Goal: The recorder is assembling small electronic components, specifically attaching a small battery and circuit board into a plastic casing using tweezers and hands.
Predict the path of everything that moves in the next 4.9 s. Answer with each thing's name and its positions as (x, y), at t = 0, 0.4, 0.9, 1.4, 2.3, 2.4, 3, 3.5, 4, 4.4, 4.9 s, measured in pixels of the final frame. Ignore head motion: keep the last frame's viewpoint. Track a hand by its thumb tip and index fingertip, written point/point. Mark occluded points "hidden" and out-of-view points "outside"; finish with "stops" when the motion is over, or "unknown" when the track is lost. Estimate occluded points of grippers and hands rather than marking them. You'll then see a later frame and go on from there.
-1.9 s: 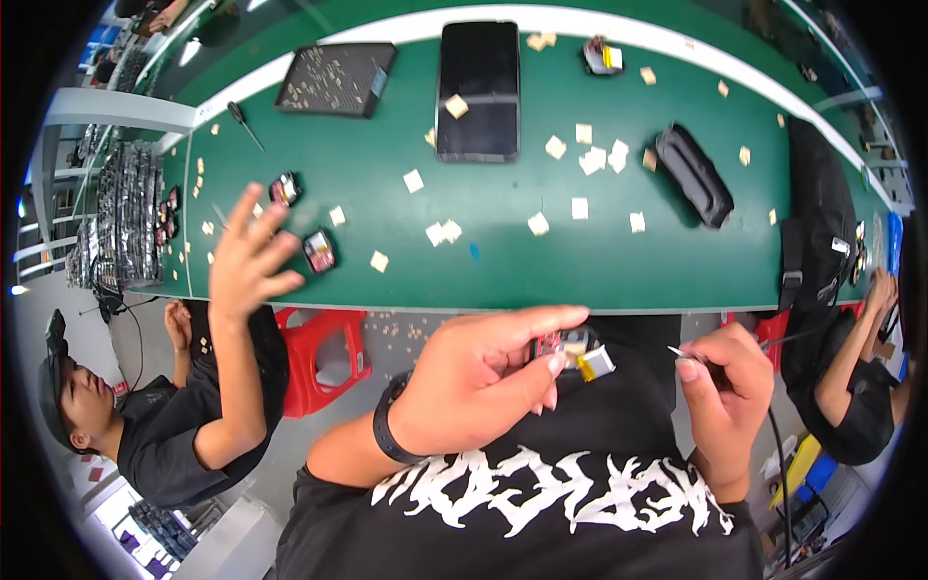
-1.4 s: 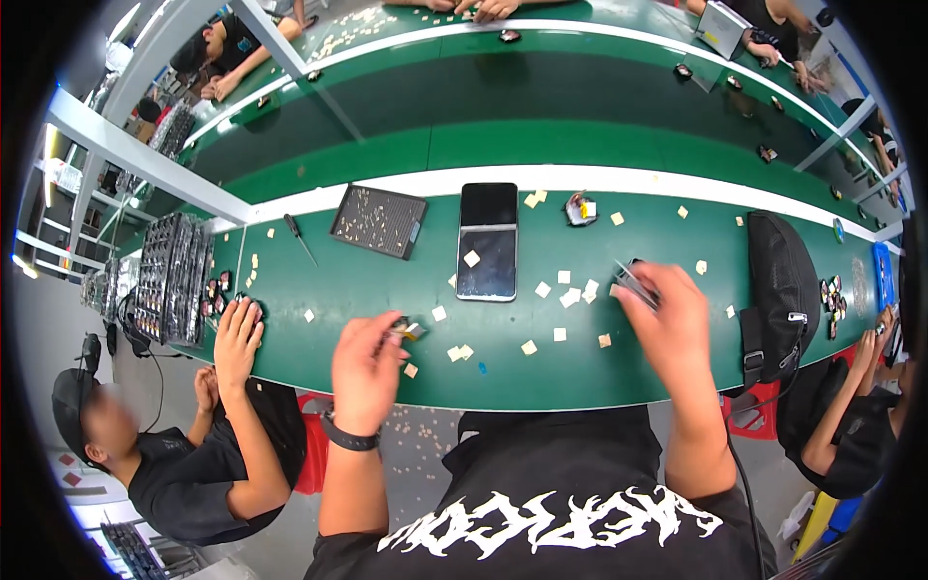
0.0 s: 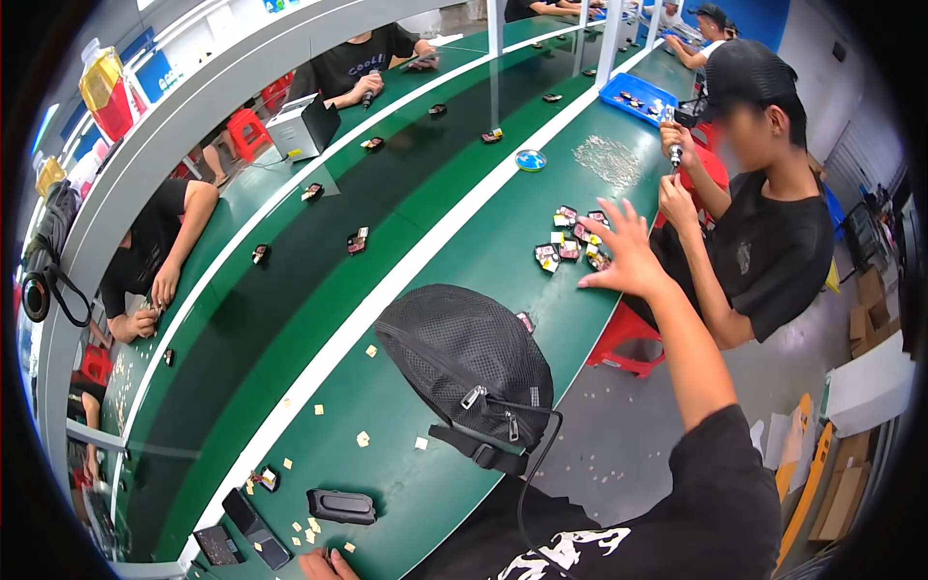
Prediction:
bunch of black casings with boards and batteries: (574, 239) (543, 259) (526, 284) (526, 287) (529, 230) (527, 223) (380, 401) (329, 533) (338, 514) (348, 505) (348, 505)
left hand: (337, 553)/(327, 552) (344, 550)/(339, 553) (354, 550)/(351, 554) (373, 543)/(370, 548) (361, 547)/(357, 552) (361, 551)/(356, 555) (333, 551)/(341, 550) (348, 568)/outside (323, 554)/(326, 566) outside (371, 553)/(332, 521)
right hand: (587, 286)/(587, 224) (548, 293)/(533, 250) (552, 340)/(505, 290) (534, 331)/(517, 305) (520, 245)/(525, 230) (518, 234)/(525, 222) (385, 454)/(378, 426) (348, 553)/(330, 540) (355, 531)/(314, 518) (579, 485)/(592, 480) (426, 562)/(411, 555)

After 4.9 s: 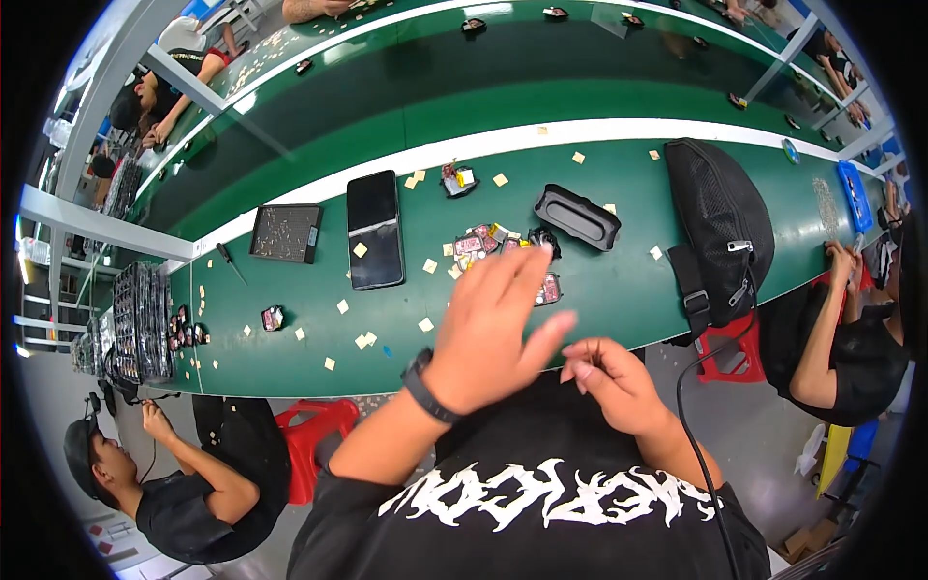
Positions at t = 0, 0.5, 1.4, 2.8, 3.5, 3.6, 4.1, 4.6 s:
metal tweezers: hidden hidden hidden (535, 379) (532, 384) (532, 385) (555, 418) (574, 381)
black casing with red circuit board and battery: (544, 241) (535, 280) (513, 362) (497, 358) (499, 380) (498, 377) (489, 373) (492, 372)
small tan square of backing paper: hidden hidden hidden hidden (582, 365) (576, 377) (545, 431) (577, 359)
left hand: (571, 321)/(557, 258) (541, 237)/(535, 226) (513, 359)/(524, 324) (486, 373)/(478, 356) (483, 395)/(488, 366) (485, 399)/(495, 367) (482, 390)/(491, 357) (483, 389)/(487, 366)
right hand: (574, 373)/(560, 356) (621, 362)/(609, 351) (527, 354)/(520, 350) (523, 395)/(540, 392) (536, 401)/(550, 348) (510, 396)/(503, 359) (528, 394)/(529, 382) (524, 384)/(530, 378)

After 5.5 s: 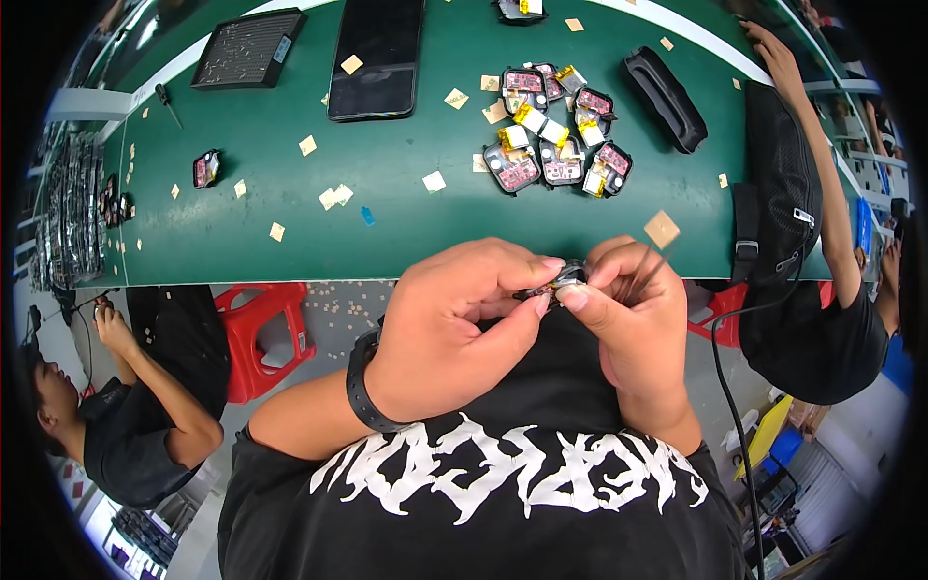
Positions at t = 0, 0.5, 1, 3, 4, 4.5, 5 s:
metal tweezers: (641, 273) (651, 290) hidden (599, 353) (588, 365) (585, 368) (576, 371)
black casing with red circuit board and battery: (557, 281) (570, 269) (570, 269) (572, 324) (569, 334) (565, 336) (557, 341)
small tan square of backing paper: (661, 229) (670, 252) (610, 313) hidden hidden hidden hidden
left hand: (533, 304)/(552, 272) (540, 298)/(553, 268) (542, 298)/(553, 269) (519, 342)/(564, 287) (523, 345)/(564, 292) (521, 346)/(564, 298) (513, 351)/(558, 309)
right hand: (566, 290)/(599, 290) (575, 281)/(588, 273) (567, 290)/(587, 281) (628, 361)/(628, 333) (626, 375)/(620, 344) (621, 375)/(613, 348) (613, 380)/(603, 357)

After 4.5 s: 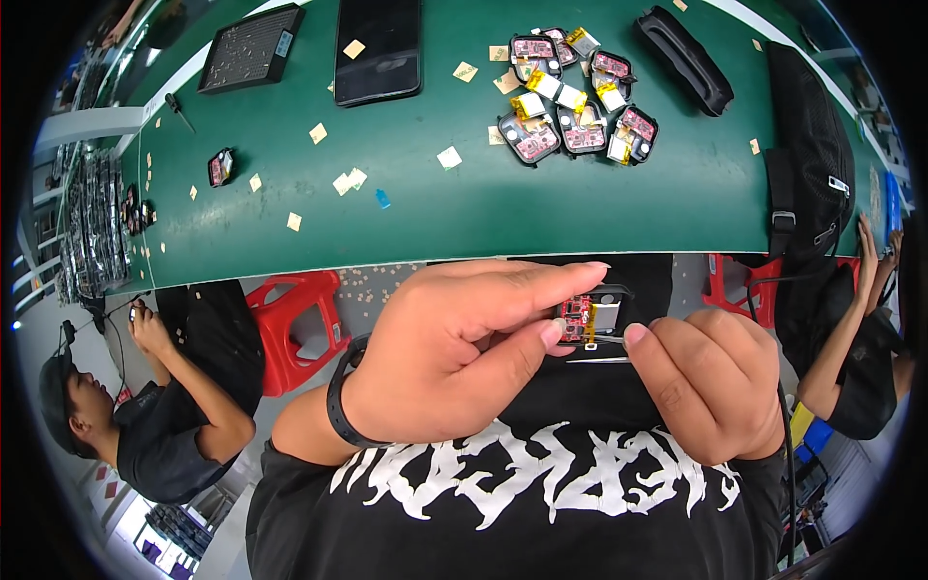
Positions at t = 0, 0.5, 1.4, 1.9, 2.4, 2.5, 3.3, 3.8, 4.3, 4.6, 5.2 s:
black casing with red circuit board and battery: (593, 315) (585, 320) (583, 307) (583, 309) (582, 315) (578, 314) (579, 315) (573, 309) (572, 315) stops
left hand: (545, 326)/(590, 273) (538, 332)/(584, 285) (538, 315)/(578, 265) (538, 330)/(580, 266) (545, 345)/(587, 272) (546, 345)/(587, 272) (538, 343)/(587, 264) (547, 336)/(581, 263) stops
right hand: (656, 357)/(646, 327) (647, 363)/(635, 337) (646, 348)/(637, 321) (644, 353)/(631, 323) (637, 354)/(632, 323) (634, 355)/(631, 323) (642, 359)/(634, 333) (635, 359)/(632, 325) (657, 365)/(658, 328) (651, 359)/(641, 339) (628, 345)/(625, 340)

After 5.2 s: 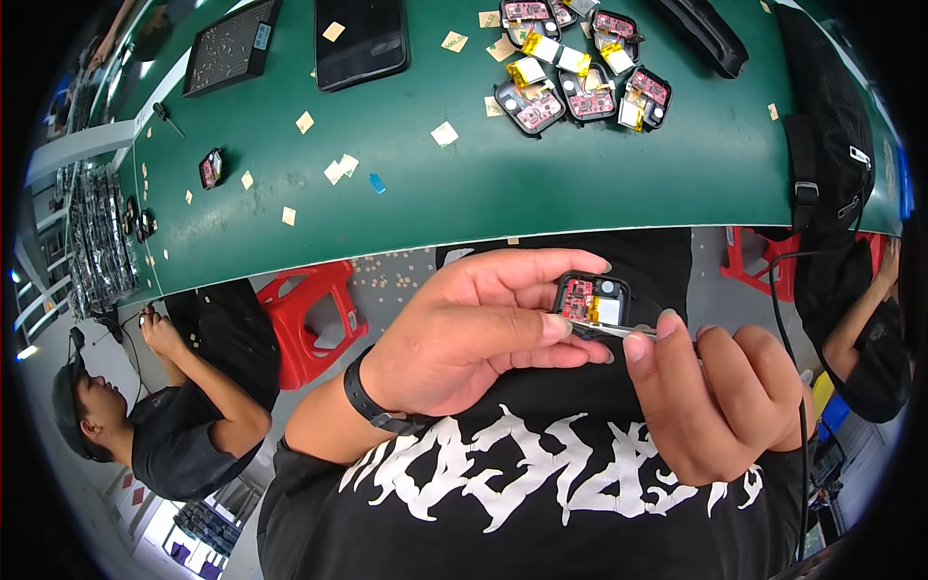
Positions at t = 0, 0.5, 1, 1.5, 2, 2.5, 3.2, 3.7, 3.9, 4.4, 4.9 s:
metal tweezers: (641, 332) (626, 332) (635, 333) (637, 351) (636, 353) (637, 355) (639, 368) (633, 358) (631, 354) stops
left hand: (560, 318)/(596, 264) (565, 320)/(594, 259) (558, 338)/(591, 257) (553, 348)/(589, 268) (551, 354)/(587, 270) (553, 358)/(587, 275) (548, 360)/(586, 274) (549, 357)/(590, 266) stops
right hand: (650, 333)/(647, 330) (661, 352)/(654, 326) (675, 351)/(666, 326) (649, 361)/(641, 344) (640, 357)/(639, 348) (640, 354)/(636, 352) (640, 369)/(654, 363) (648, 378)/(646, 358) (648, 372)/(647, 354) stops

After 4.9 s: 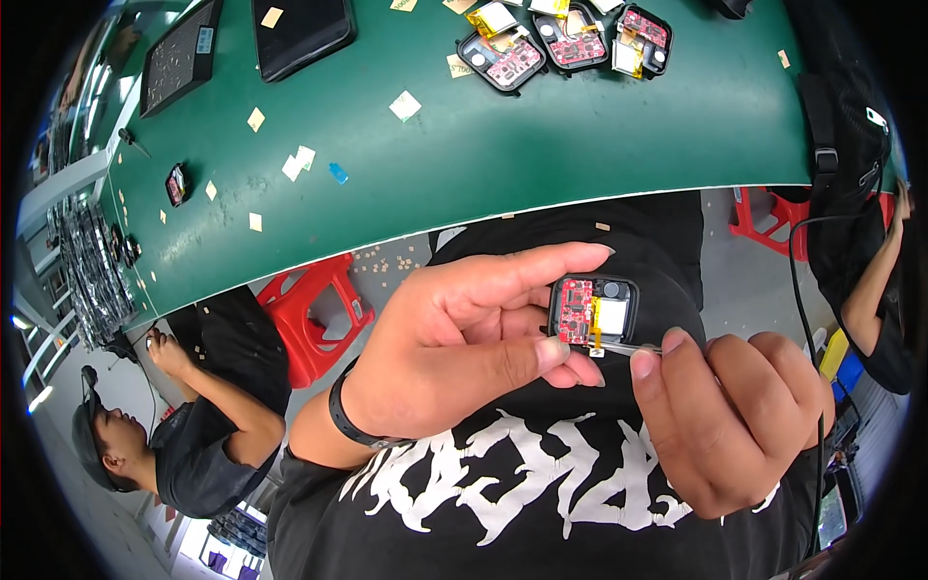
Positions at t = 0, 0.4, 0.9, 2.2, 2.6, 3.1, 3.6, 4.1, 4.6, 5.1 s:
metal tweezers: (642, 349) (631, 359) (631, 364) (670, 321) (689, 306) hidden hidden hidden (630, 199) (654, 221)
black casing with red circuit board and battery: (593, 310) (591, 314) (593, 323) (548, 296) (570, 304) (229, 207) (182, 209) stops
black casing with red circuit board and battery: (641, 41) (641, 41) (641, 41) (641, 41) (641, 41) (641, 41) (686, 76) (537, 145) (512, 120) (520, 163)
left hand: (554, 351)/(586, 246) (562, 357)/(586, 244) (543, 362)/(591, 262) (533, 312)/(545, 246) (518, 330)/(557, 259) (232, 220)/(215, 194) (216, 182)/(186, 156) (507, 148)/(526, 102) (497, 148)/(483, 81) (515, 190)/(490, 147)
right hand: (668, 363)/(665, 348) (656, 388)/(660, 361) (658, 399)/(656, 368) (693, 354)/(694, 315) (684, 325)/(699, 283) (685, 100)/(708, 34) (676, 134)/(701, 57) (619, 229)/(620, 116) (647, 225)/(604, 220) (606, 225)/(633, 207)

